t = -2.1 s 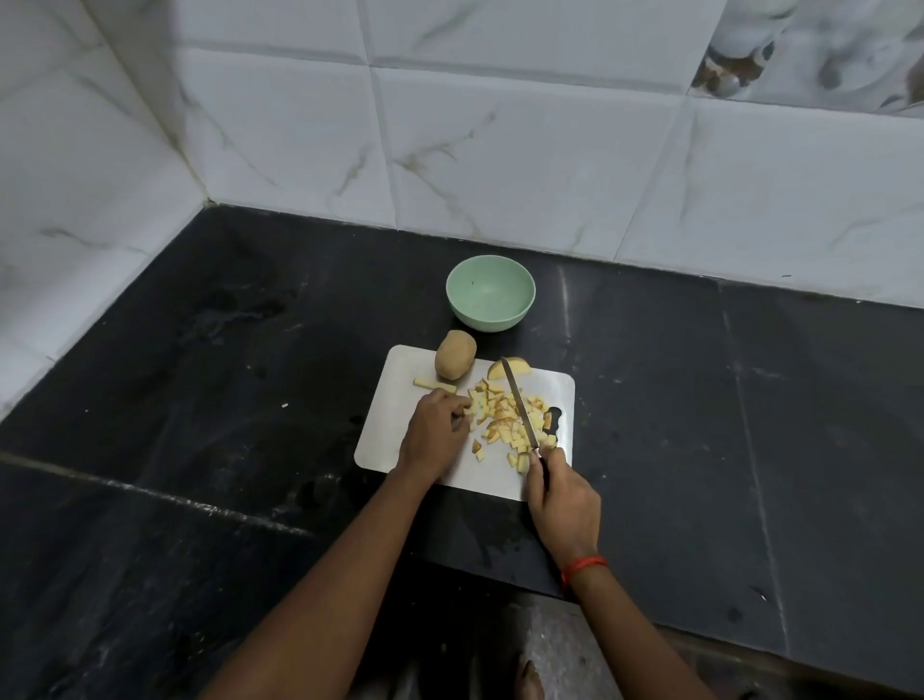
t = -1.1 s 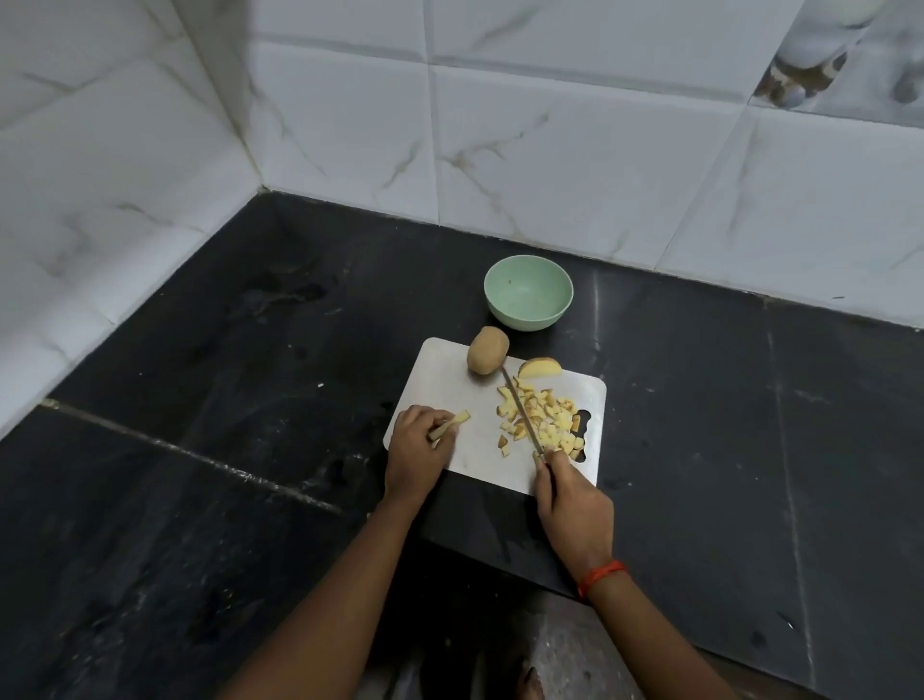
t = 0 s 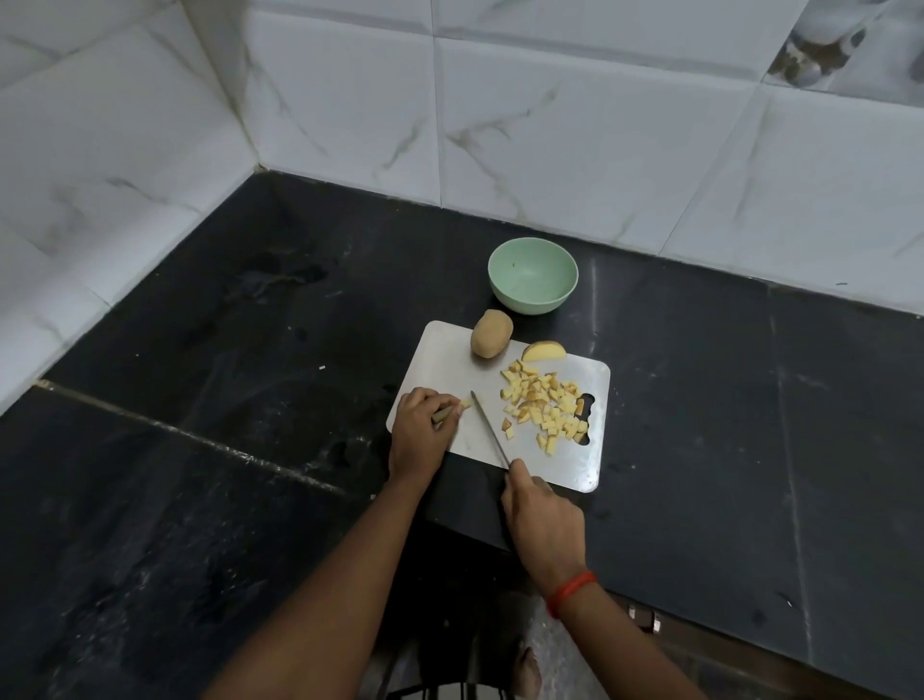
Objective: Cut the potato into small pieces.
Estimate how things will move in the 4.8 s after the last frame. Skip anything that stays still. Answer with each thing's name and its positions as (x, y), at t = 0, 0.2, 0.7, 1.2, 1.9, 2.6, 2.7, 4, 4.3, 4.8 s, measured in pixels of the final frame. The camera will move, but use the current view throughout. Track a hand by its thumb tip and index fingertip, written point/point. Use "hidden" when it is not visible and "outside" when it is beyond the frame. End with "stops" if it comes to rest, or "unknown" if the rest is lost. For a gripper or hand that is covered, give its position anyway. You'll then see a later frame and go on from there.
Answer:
kitchen knife with black handle: (494, 434) (483, 422) (482, 438) (478, 430) (491, 426) (479, 431) (479, 431) (484, 432) (478, 431) (525, 432)
right hand: (511, 492)/(520, 493) (498, 471)/(508, 477) (497, 506)/(505, 495) (491, 472)/(500, 481) (500, 479)/(507, 485) (495, 480)/(499, 479) (493, 502)/(498, 490) (497, 494)/(504, 491) (497, 481)/(504, 481) (533, 461)/(538, 467)

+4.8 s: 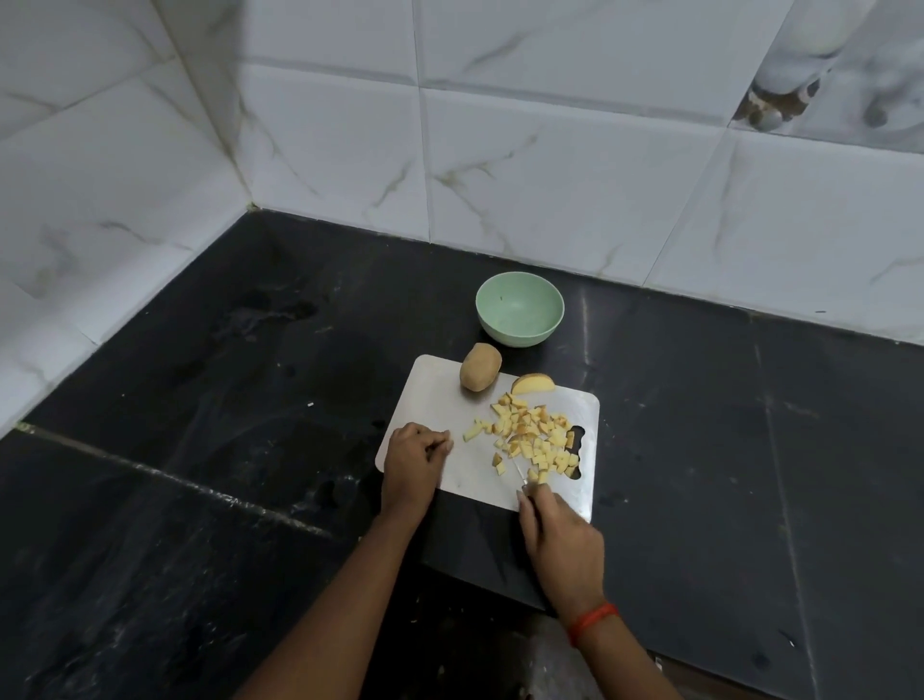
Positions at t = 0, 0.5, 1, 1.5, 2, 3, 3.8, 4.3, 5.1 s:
kitchen knife with black handle: (515, 468) (564, 425) (565, 420) (582, 420) (579, 422) (482, 431) (470, 437) (463, 413) (467, 430)
potato wedge: (533, 384) (533, 384) (541, 385) (501, 374) (454, 429) stops
left hand: (448, 440)/(445, 433) (522, 392)/(518, 369) (542, 384)/(538, 368) (504, 386)/(497, 363) (442, 442)/(453, 414) (454, 414)/(443, 438) (452, 415)/(448, 441) stops
right hand: (524, 498)/(530, 504) (574, 469)/(575, 466) (575, 471)/(578, 464) (587, 467)/(588, 463) (584, 469)/(589, 467) (484, 469)/(487, 477) (481, 479)/(487, 493) (471, 455)/(472, 454) (474, 473)/(479, 482)

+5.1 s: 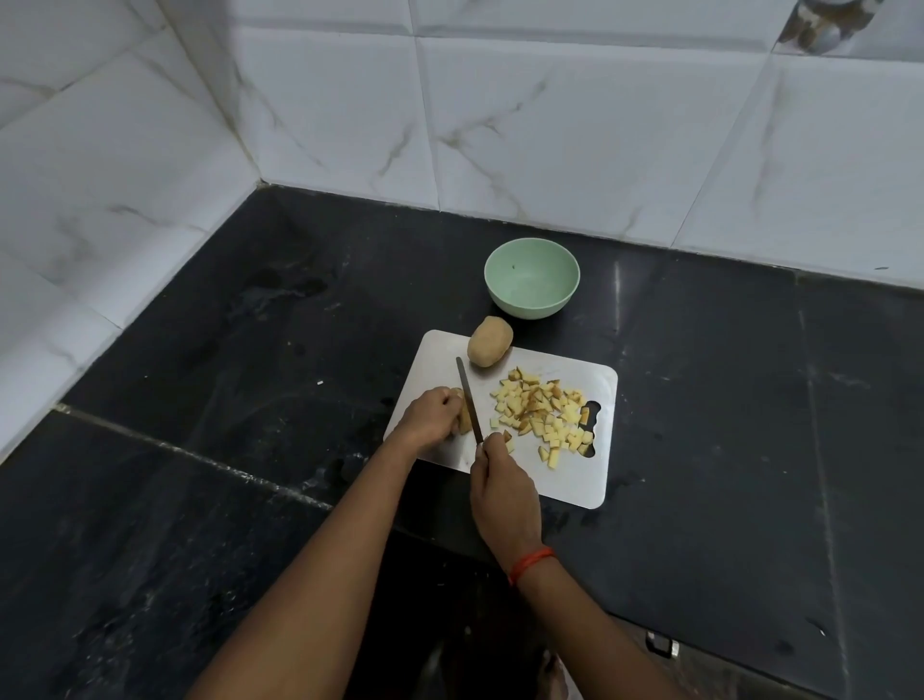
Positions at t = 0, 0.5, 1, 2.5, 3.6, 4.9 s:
kitchen knife with black handle: (472, 408) (465, 401) (509, 459) (602, 402) (529, 411) (462, 409)
potato wedge: (461, 414) (461, 412) (454, 416) (560, 364) stops
half-moon potato slice: hidden hidden (469, 407) hidden (450, 411) (457, 409)
left hand: (459, 391)/(459, 416) (457, 393)/(458, 415) (447, 391)/(443, 408) (518, 347)/(518, 331) (472, 410)/(420, 382) (456, 434)/(456, 426)
right hand: (480, 452)/(484, 461) (473, 451)/(474, 434) (515, 488)/(515, 499) (594, 454)/(595, 456) (543, 467)/(545, 464) (474, 460)/(477, 457)

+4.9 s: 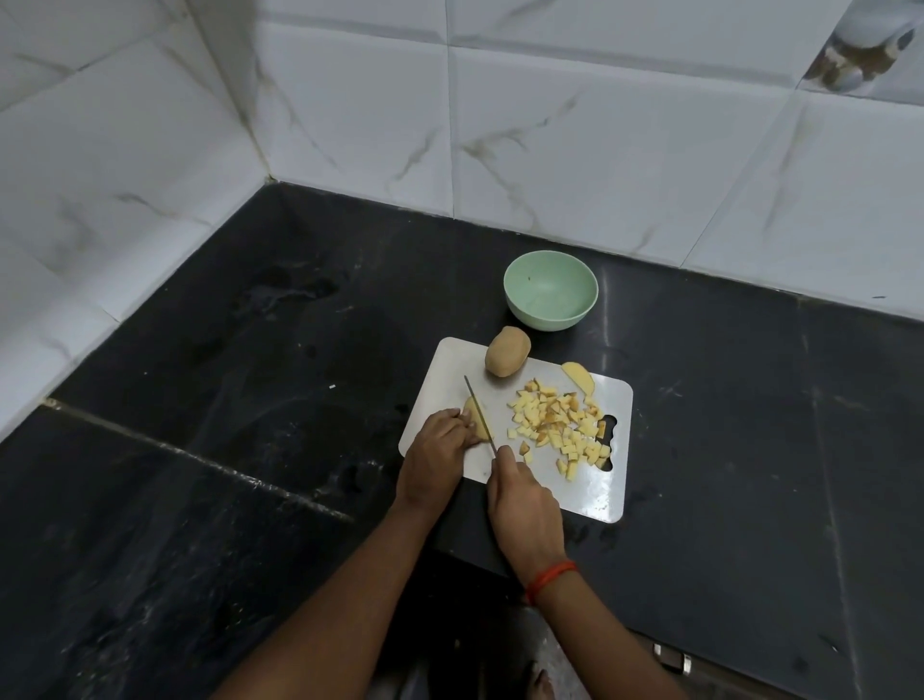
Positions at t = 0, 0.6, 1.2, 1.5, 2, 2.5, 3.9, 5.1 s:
kitchen knife with black handle: (482, 419) (474, 402) (508, 488) (542, 419) (547, 419) (532, 427) (500, 448) (511, 443)
half-moon potato slice: (474, 419) (471, 416) (471, 414) (473, 418) (465, 369) (461, 378) stops
thin potato strip: hidden hidden (485, 420) (485, 420) (485, 420) (483, 429) (472, 431) (469, 432)
left hand: (471, 444)/(472, 436) (471, 431)/(468, 432) (473, 436)/(466, 428) (481, 435)/(469, 402) (457, 400)/(478, 376) (485, 434)/(481, 422) stops
right hand: (494, 471)/(496, 468) (492, 452)/(486, 432) (528, 545)/(531, 543) (556, 466)/(560, 479) (560, 464)/(563, 474) (548, 473)/(549, 479) (513, 521)/(522, 514) (516, 510)/(528, 512)

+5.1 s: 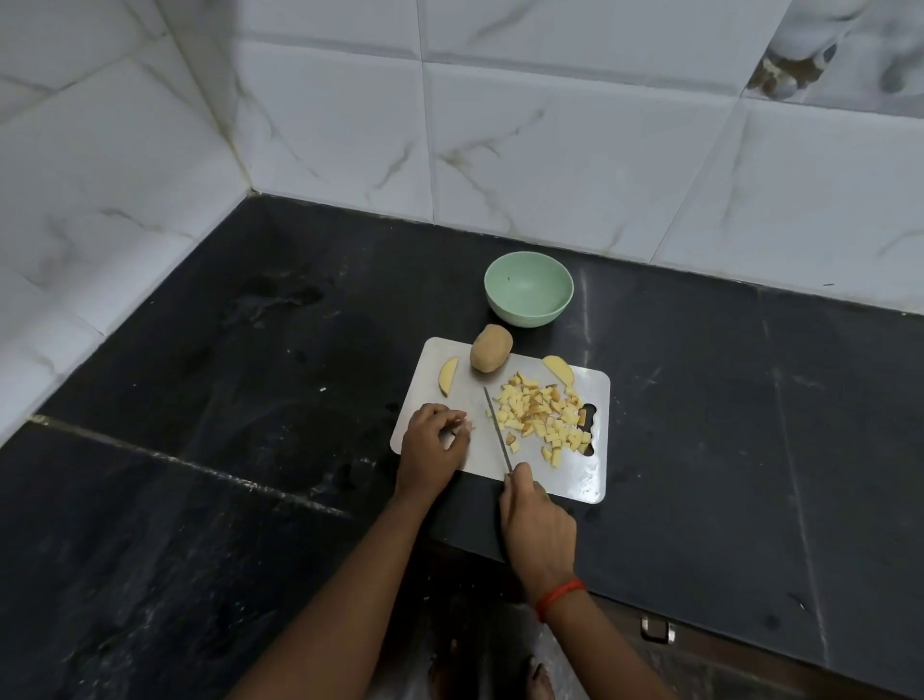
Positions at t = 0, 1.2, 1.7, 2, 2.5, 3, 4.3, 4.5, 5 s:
kitchen knife with black handle: (498, 433) (490, 435) (488, 446) (504, 436) (543, 407) (540, 408) (473, 410) (466, 413) (458, 401)
half-moon potato slice: (448, 375) (448, 375) (448, 375) (448, 375) (448, 375) (444, 386) (461, 411) stops
thin potato strip: (458, 426) (464, 429) (465, 426) (463, 424) (492, 403) hidden hidden hidden hidden
left hand: (467, 427)/(464, 417) (468, 427)/(463, 427) (469, 423)/(465, 422) (468, 429)/(465, 417) (489, 411)/(495, 397) (452, 388)/(434, 380) (462, 437)/(463, 429) (460, 435)/(462, 429) (459, 428)/(460, 431)
right hand: (505, 497)/(516, 497) (505, 484)/(516, 491) (505, 519)/(514, 505) (522, 482)/(526, 490) (556, 457)/(559, 462) (554, 457)/(557, 463) (486, 448)/(493, 456) (483, 453)/(489, 461) (476, 470)/(476, 445)

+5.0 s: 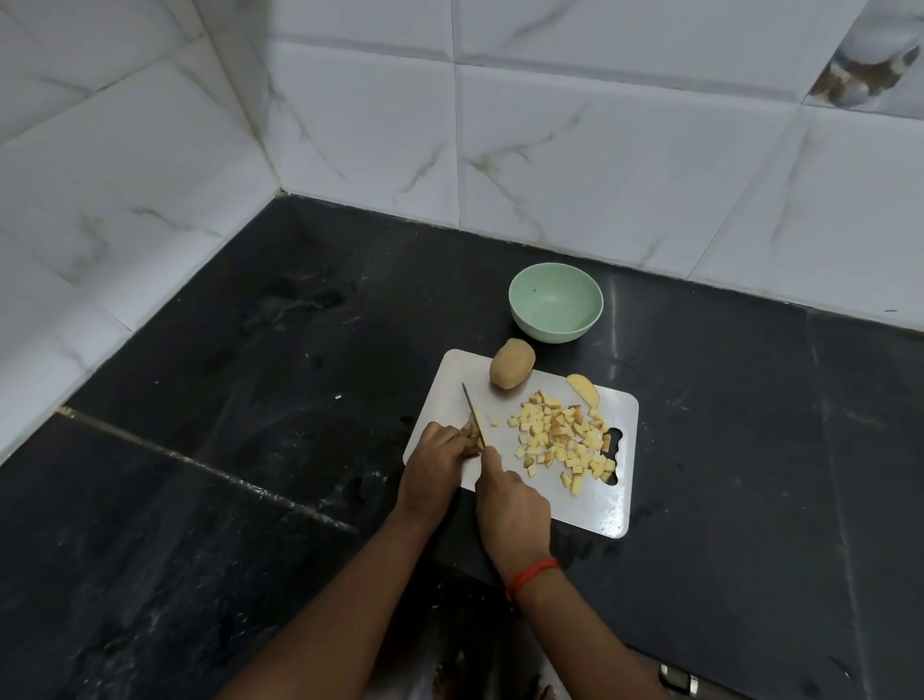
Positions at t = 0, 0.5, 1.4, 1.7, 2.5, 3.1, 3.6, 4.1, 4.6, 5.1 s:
kitchen knife with black handle: (475, 419) (493, 482) (539, 433) (540, 432) (494, 447) (488, 435) (493, 446) (499, 462) (491, 444) (490, 441)
pale potato stick: (484, 426) (484, 426) (486, 428) (463, 377) (474, 381) stops
left hand: (474, 447)/(475, 449) (463, 448)/(470, 441) (503, 450)/(479, 390) (492, 384)/(439, 343) (475, 441)/(472, 433) stops
right hand: (489, 492)/(491, 466) (499, 574)/(506, 542) (550, 480)/(553, 489) (551, 479)/(554, 488) (514, 488)/(527, 498) (517, 507)/(519, 485) (511, 509)/(524, 509) (517, 519)/(525, 516) (507, 507)/(517, 501) (506, 500)/(512, 497)

